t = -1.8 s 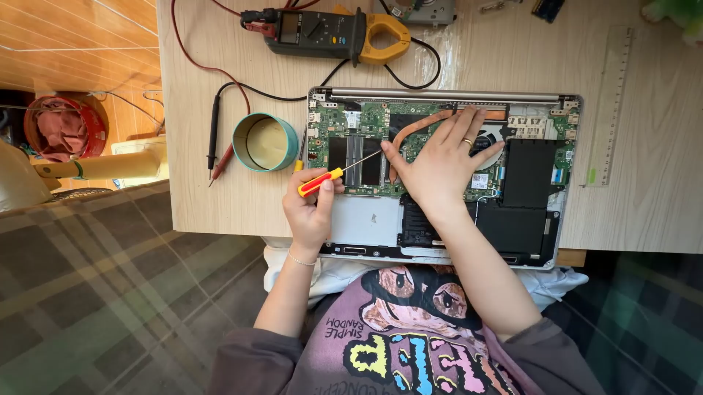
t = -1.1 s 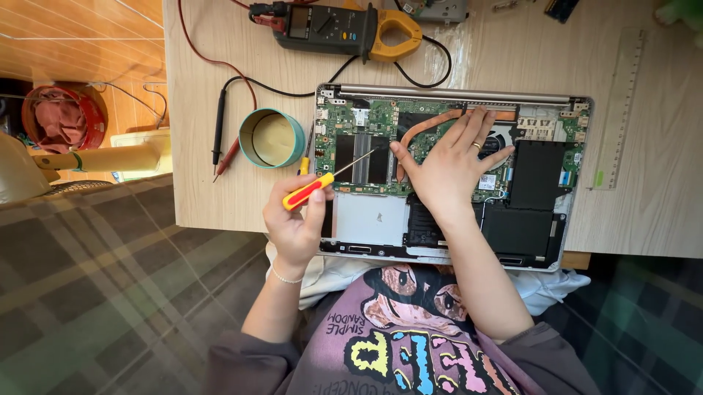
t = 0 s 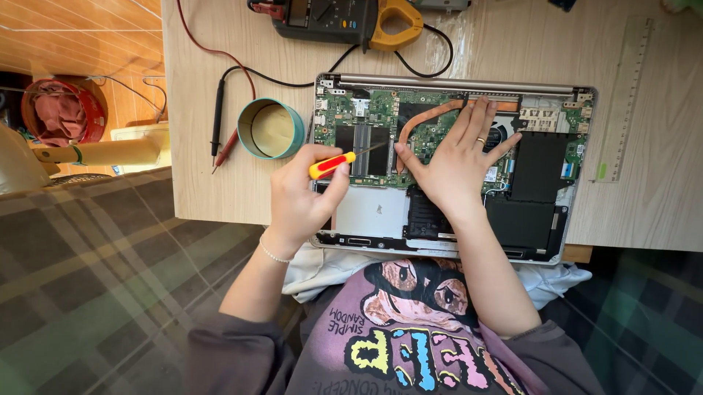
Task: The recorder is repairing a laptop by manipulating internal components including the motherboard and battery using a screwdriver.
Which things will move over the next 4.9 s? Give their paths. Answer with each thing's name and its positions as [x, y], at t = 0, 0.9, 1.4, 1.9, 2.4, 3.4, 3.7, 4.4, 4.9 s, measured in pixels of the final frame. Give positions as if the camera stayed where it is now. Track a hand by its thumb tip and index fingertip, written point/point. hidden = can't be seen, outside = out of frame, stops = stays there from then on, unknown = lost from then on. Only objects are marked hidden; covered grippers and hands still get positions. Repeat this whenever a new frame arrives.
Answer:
yellow and red screwdriver: [343, 160] [357, 149] [359, 149] [361, 149] [351, 146] [345, 155] stops
left hand: [344, 166]/[335, 153] [361, 155]/[353, 144] [362, 155]/[355, 144] [364, 155]/[357, 144] [354, 149]/[345, 140] [347, 156]/[338, 149] stops

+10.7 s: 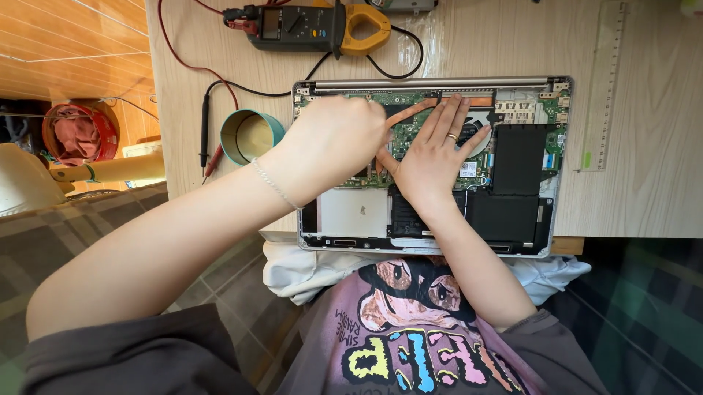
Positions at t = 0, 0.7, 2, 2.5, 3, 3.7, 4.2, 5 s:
left hand: [380, 139]/[361, 131] [391, 139]/[368, 140] [381, 158]/[365, 143] [372, 157]/[364, 148] [367, 143]/[357, 132] [374, 148]/[367, 137] [360, 162]/[365, 169] [367, 178]/[371, 172]
right hand: [379, 146]/[447, 102] [377, 150]/[449, 102] [382, 151]/[449, 102] [392, 140]/[451, 105] [376, 146]/[447, 100] [377, 150]/[446, 100] [378, 159]/[445, 103] [400, 151]/[445, 101]

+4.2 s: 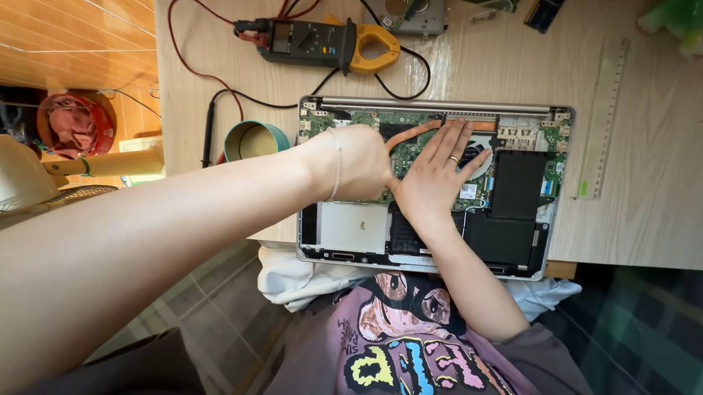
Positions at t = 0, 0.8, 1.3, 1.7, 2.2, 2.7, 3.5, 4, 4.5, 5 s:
left hand: [365, 181]/[369, 188] [371, 196]/[375, 190] [364, 164]/[365, 152] [350, 161]/[336, 158] [350, 166]/[339, 163] [353, 154]/[340, 157] [370, 171]/[363, 169] [370, 156]/[344, 160] [364, 160]/[336, 167] [353, 172]/[344, 171]
right hand: [381, 176]/[452, 126] [403, 168]/[452, 124] [378, 162]/[450, 122] [369, 173]/[450, 123] stops

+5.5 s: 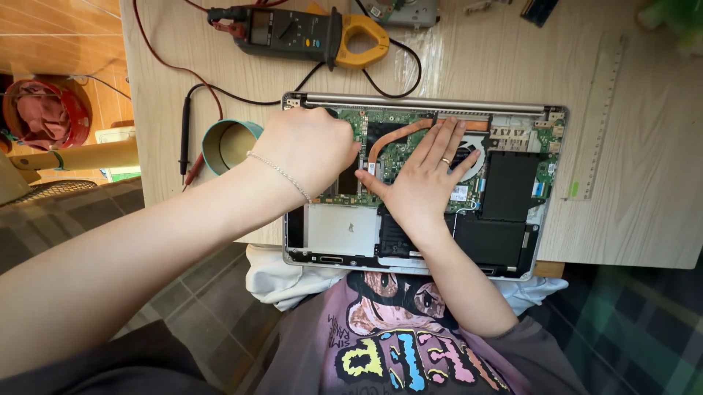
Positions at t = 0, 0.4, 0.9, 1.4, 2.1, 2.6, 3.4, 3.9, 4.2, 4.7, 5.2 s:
yellow and red screwdriver: hidden hidden hidden hidden hidden hidden [287, 230] [380, 309] [365, 346] [368, 336] [371, 339]
round teal tin: [233, 147] [233, 147] [233, 147] [233, 147] [233, 147] [233, 147] [292, 188] [445, 272] [443, 277] [435, 279] [431, 280]
left hand: [353, 150]/[328, 152] [347, 160]/[319, 162] [361, 162]/[332, 166] [352, 175]/[347, 157] [347, 170]/[349, 160] [335, 173]/[323, 162] [277, 227]/[285, 221] [376, 324]/[365, 317] [361, 357]/[357, 344] [378, 340]/[365, 332] [383, 340]/[366, 336]
right hand: [357, 175]/[441, 126] [358, 174]/[442, 124] [359, 175]/[442, 127] [368, 182]/[441, 127] [362, 177]/[442, 125] [366, 174]/[443, 125] [369, 237]/[425, 158] [415, 282]/[476, 244] [412, 282]/[476, 252] [414, 278]/[472, 258] [410, 275]/[469, 263]

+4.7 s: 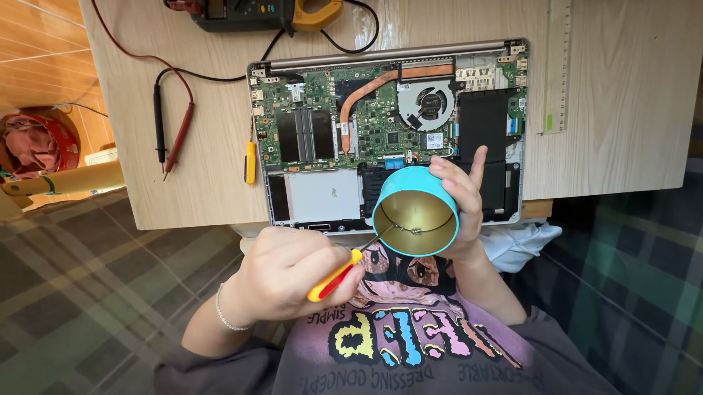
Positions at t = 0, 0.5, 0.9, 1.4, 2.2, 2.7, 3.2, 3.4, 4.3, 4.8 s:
yellow and red screwdriver: [349, 263] [353, 266] [307, 248] [262, 180] [289, 140] [292, 140] [294, 140] [295, 141] [253, 146] [277, 137]
round teal tin: [415, 213] [411, 213] [417, 172] [453, 108] stops
left hand: [361, 268]/[345, 259] [365, 267]/[346, 263] [317, 252]/[306, 250] [249, 175]/[251, 183] [281, 133]/[284, 142] [287, 135]/[287, 141] [289, 135]/[289, 141] [289, 135]/[289, 142] [242, 141]/[246, 150] [267, 132]/[267, 138]
right hand: [398, 221]/[445, 183] [394, 218]/[443, 188] [403, 196]/[448, 143] [424, 142]/[516, 98] [341, 186]/[349, 139] [341, 184]/[349, 139] [338, 185]/[352, 135] [347, 158]/[362, 117] [349, 137]/[352, 117] [363, 139]/[354, 117]

